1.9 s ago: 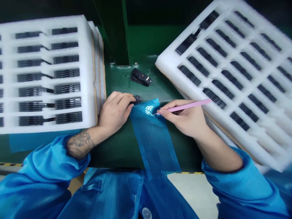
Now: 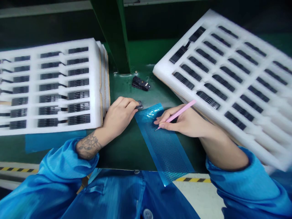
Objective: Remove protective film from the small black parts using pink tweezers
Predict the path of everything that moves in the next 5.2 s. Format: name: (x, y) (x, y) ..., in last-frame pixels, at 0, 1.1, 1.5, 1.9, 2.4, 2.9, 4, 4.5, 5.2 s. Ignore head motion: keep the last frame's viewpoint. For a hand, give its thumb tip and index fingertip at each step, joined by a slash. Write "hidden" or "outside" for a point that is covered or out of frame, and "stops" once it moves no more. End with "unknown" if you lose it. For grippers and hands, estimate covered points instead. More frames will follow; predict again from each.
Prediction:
pink tweezers: (177, 114) (181, 108) (178, 108) (178, 108) (178, 108) (159, 120) (176, 110) stops
blue film sheet: (162, 144) (160, 141) (160, 141) (160, 141) (160, 141) (160, 141) (157, 137) (156, 140) (151, 139)
stack of small black parts: (138, 106) (145, 114) (146, 114) (146, 114) (146, 114) (144, 114) (139, 103) (139, 103) (143, 106)
small black part: hidden hidden hidden hidden hidden (148, 112) (159, 101) stops
left hand: (136, 109)/(138, 105) (147, 119)/(148, 115) (147, 118)/(145, 117) (146, 118)/(145, 118) (146, 118)/(145, 117) (146, 117)/(141, 116) (146, 121)/(145, 107) (146, 121)/(145, 107) (147, 116)/(148, 112)
right hand: (159, 128)/(159, 126) (158, 110)/(159, 112) (154, 109)/(157, 111) (153, 109)/(157, 111) (154, 110)/(157, 110) (152, 117)/(152, 117) (157, 112)/(154, 111) (157, 112)/(155, 112) (155, 113)/(157, 111)

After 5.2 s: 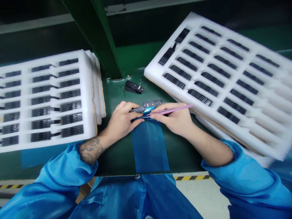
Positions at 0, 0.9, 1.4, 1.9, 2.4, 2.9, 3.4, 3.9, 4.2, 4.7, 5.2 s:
pink tweezers: (171, 111) (169, 111) (170, 111) (169, 110) (174, 104) (172, 104) (171, 104) (162, 112) (157, 116) (165, 111) (170, 110)
small black part: hidden hidden hidden hidden hidden hidden hidden (145, 110) (143, 111) (153, 106) (154, 105)
right hand: (149, 116)/(151, 113) (149, 116)/(149, 115) (149, 116)/(150, 114) (149, 116)/(151, 114) (153, 105)/(155, 106) (150, 105)/(153, 106) (150, 106)/(153, 107) (150, 111)/(148, 110) (150, 114)/(148, 115) (161, 109)/(158, 110) (152, 118)/(150, 112)

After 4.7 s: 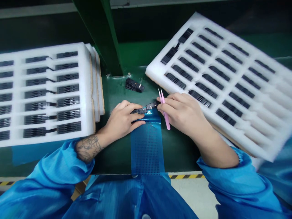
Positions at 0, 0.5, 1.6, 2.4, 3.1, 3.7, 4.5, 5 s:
pink tweezers: (165, 110) (170, 110) (168, 111) (169, 111) (169, 110) (173, 107) (170, 105) (169, 106)
right hand: (161, 108)/(157, 109) (152, 117)/(150, 111) (150, 117)/(151, 113) (150, 116)/(151, 114) (150, 116)/(151, 114) (153, 110)/(154, 110) (151, 106)/(152, 107) (150, 107)/(151, 107)

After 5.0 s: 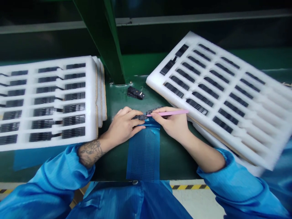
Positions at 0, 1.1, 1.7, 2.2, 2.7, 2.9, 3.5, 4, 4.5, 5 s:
pink tweezers: (169, 113) (166, 117) (163, 115) (166, 119) (166, 120) (166, 120) (170, 114) (168, 114) stops
right hand: (151, 114)/(151, 114) (163, 115)/(160, 114) (159, 119)/(153, 114) (150, 125)/(150, 119) (149, 125)/(149, 122) (149, 125)/(148, 123) (153, 114)/(153, 114) stops

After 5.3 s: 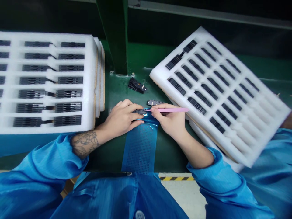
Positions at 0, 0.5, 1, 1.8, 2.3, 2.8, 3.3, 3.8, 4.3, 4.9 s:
pink tweezers: (168, 110) (170, 111) (154, 116) (174, 111) (186, 118) (168, 117) (166, 117) (174, 113) (172, 111) (170, 111)
small black part: hidden hidden (141, 110) (156, 103) stops
right hand: (151, 109)/(151, 110) (154, 109)/(154, 109) (146, 115)/(144, 117) (168, 110)/(165, 114) (165, 118)/(156, 106) (151, 122)/(149, 117) (148, 120)/(147, 118) (154, 113)/(153, 113) (155, 111)/(153, 110) (155, 111)/(153, 111)

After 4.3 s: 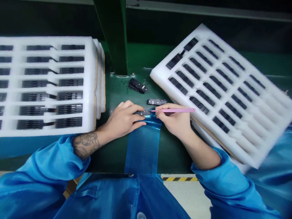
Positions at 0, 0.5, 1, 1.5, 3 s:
pink tweezers: (173, 111) (172, 111) (161, 112) (160, 115) (165, 111)
blue film sheet: (143, 144) (143, 144) (145, 145) (148, 146) (150, 147)
stack of small black parts: (143, 113) (143, 113) (137, 111) (139, 110) (150, 104)
left hand: (145, 124)/(145, 118) (145, 124)/(145, 118) (140, 119)/(145, 114) (143, 122)/(146, 117) (145, 123)/(146, 112)
right hand: (156, 111)/(154, 110) (156, 111)/(154, 111) (157, 110)/(149, 107) (166, 111)/(155, 111) (159, 109)/(161, 112)

